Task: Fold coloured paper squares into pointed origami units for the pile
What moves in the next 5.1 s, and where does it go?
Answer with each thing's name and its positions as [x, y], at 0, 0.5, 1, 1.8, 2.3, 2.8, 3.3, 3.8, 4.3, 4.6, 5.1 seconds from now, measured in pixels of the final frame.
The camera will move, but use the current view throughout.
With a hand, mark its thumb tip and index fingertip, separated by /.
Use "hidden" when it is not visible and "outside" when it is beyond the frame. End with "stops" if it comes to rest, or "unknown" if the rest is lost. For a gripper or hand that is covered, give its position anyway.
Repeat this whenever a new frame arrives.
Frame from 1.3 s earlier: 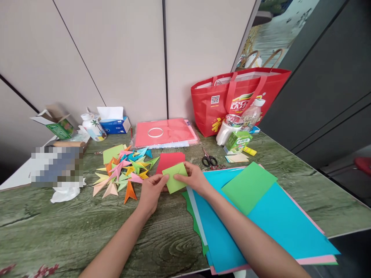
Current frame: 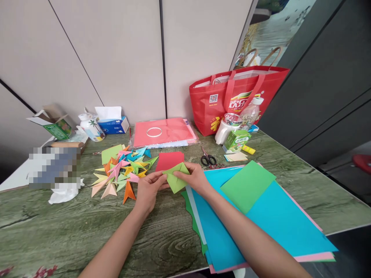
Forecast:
light green folded origami paper: [177, 177] [177, 180] [177, 178] [178, 180] [178, 176] [182, 197] [183, 200] [183, 201] [178, 177] [180, 183] [169, 170]
left hand: [168, 176]/[167, 172] [168, 175]/[167, 171] [168, 176]/[167, 175] [170, 178]/[167, 181] [174, 180]/[175, 184] [178, 191]/[171, 202] [178, 195]/[171, 204] [179, 196]/[173, 206] [175, 180]/[176, 183] [176, 182]/[179, 175] [163, 171]/[164, 170]
right hand: [175, 173]/[173, 170] [174, 175]/[173, 174] [173, 179]/[172, 175] [174, 181]/[172, 176] [173, 176]/[173, 172] [175, 189]/[168, 176] [177, 190]/[169, 180] [179, 185]/[171, 175] [178, 171]/[178, 164] [176, 177]/[176, 168] [183, 177]/[171, 176]

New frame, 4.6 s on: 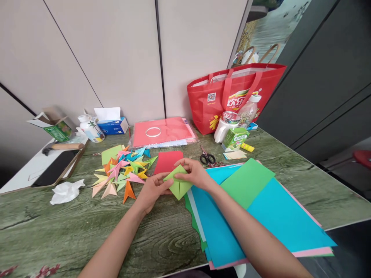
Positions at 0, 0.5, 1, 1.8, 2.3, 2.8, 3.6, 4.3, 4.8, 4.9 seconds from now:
light green folded origami paper: [179, 182] [168, 169] [167, 169] [166, 166] [167, 165] [170, 166] stops
left hand: [174, 182]/[177, 175] [161, 171]/[162, 170] [160, 171]/[162, 169] [162, 171]/[162, 168] [165, 176]/[164, 174] [166, 176]/[163, 173] [164, 174]/[156, 160] [166, 176]/[165, 172] stops
right hand: [175, 177]/[175, 167] [181, 176]/[169, 175] [170, 187]/[168, 176] [174, 173]/[174, 175] [173, 174]/[176, 170] [173, 177]/[172, 172] stops

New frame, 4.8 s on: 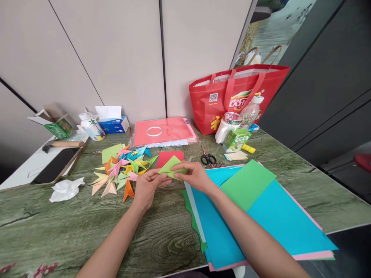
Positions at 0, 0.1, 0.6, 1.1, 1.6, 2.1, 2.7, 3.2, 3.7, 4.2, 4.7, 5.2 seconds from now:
light green folded origami paper: [172, 166] [172, 166] [172, 167] [171, 170] [170, 171] [173, 169] [174, 169] [171, 169] [173, 171] [176, 175] [179, 177] [172, 177]
left hand: [167, 174]/[167, 170] [166, 174]/[166, 169] [166, 174]/[166, 169] [171, 178]/[170, 177] [172, 179]/[174, 176] [172, 179]/[172, 177] [172, 177]/[172, 176] [168, 175]/[171, 173] [171, 178]/[172, 177] [176, 184]/[175, 180] [172, 179]/[171, 172] [172, 177]/[175, 177]
right hand: [175, 175]/[171, 170] [175, 175]/[172, 170] [176, 175]/[172, 170] [175, 178]/[171, 175] [176, 178]/[173, 175] [173, 180]/[175, 171] [175, 180]/[174, 163] [180, 179]/[176, 160] [184, 166]/[182, 158] [176, 182]/[173, 164] [177, 181]/[173, 168] [173, 176]/[174, 170]

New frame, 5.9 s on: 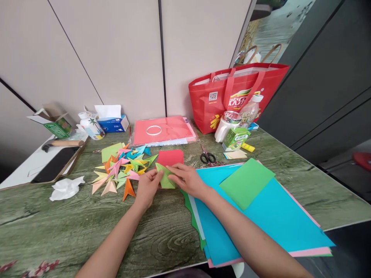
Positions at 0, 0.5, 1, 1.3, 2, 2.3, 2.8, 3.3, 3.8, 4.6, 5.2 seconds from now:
light green folded origami paper: [165, 177] [171, 185] [174, 191] [168, 181] [171, 184] [173, 181] [173, 182] [171, 181] [172, 180] [172, 184] [174, 186]
left hand: [165, 170]/[168, 172] [173, 178]/[171, 185] [175, 183]/[170, 193] [170, 175]/[169, 180] [170, 174]/[169, 173] [175, 179]/[174, 181] [178, 184]/[176, 183] [177, 182]/[174, 180] [176, 179]/[173, 180] [179, 187]/[174, 180] [181, 189]/[179, 185]
right hand: [171, 178]/[164, 167] [173, 170]/[171, 172] [175, 174]/[177, 179] [174, 172]/[169, 172] [171, 182]/[171, 176] [173, 176]/[171, 173] [172, 177]/[173, 174] [174, 179]/[171, 174] [174, 180]/[173, 173] [174, 175]/[172, 174] [173, 173]/[174, 175]

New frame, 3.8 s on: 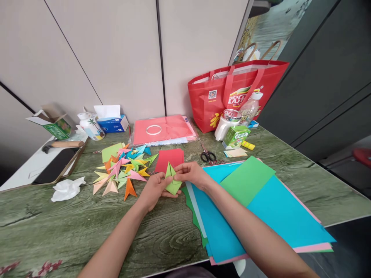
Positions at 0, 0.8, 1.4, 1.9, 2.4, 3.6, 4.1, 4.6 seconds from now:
light green folded origami paper: [172, 179] [173, 183] [175, 185] [177, 188] [176, 185] [173, 181] [170, 179] [165, 172]
left hand: [176, 178]/[174, 179] [180, 186]/[175, 179] [182, 188]/[179, 184] [183, 189]/[180, 188] [182, 187]/[179, 184] [181, 183]/[177, 181] [176, 180]/[174, 179] [170, 174]/[170, 172]
right hand: [174, 179]/[173, 172] [175, 174]/[172, 173] [174, 172]/[175, 174] stops

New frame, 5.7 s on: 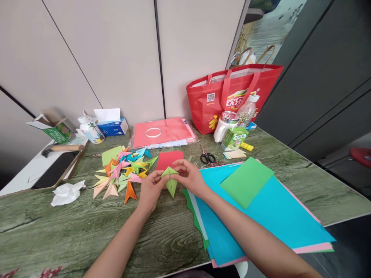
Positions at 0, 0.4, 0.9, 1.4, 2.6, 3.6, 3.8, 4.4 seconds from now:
light green folded origami paper: [170, 181] [171, 184] [174, 191] [176, 193] [169, 184] [169, 182] stops
left hand: [171, 177]/[169, 174] [175, 181]/[172, 181] [179, 185]/[176, 187] [179, 187]/[177, 187] [172, 178]/[170, 179] [169, 178]/[166, 175] [169, 179]/[166, 174] [169, 178]/[163, 169]
right hand: [172, 176]/[173, 166] [172, 177]/[172, 175] [171, 183]/[173, 180] [172, 176]/[178, 181] [170, 175]/[173, 172] [170, 177]/[170, 174] [170, 179]/[172, 174] [171, 180]/[173, 172]

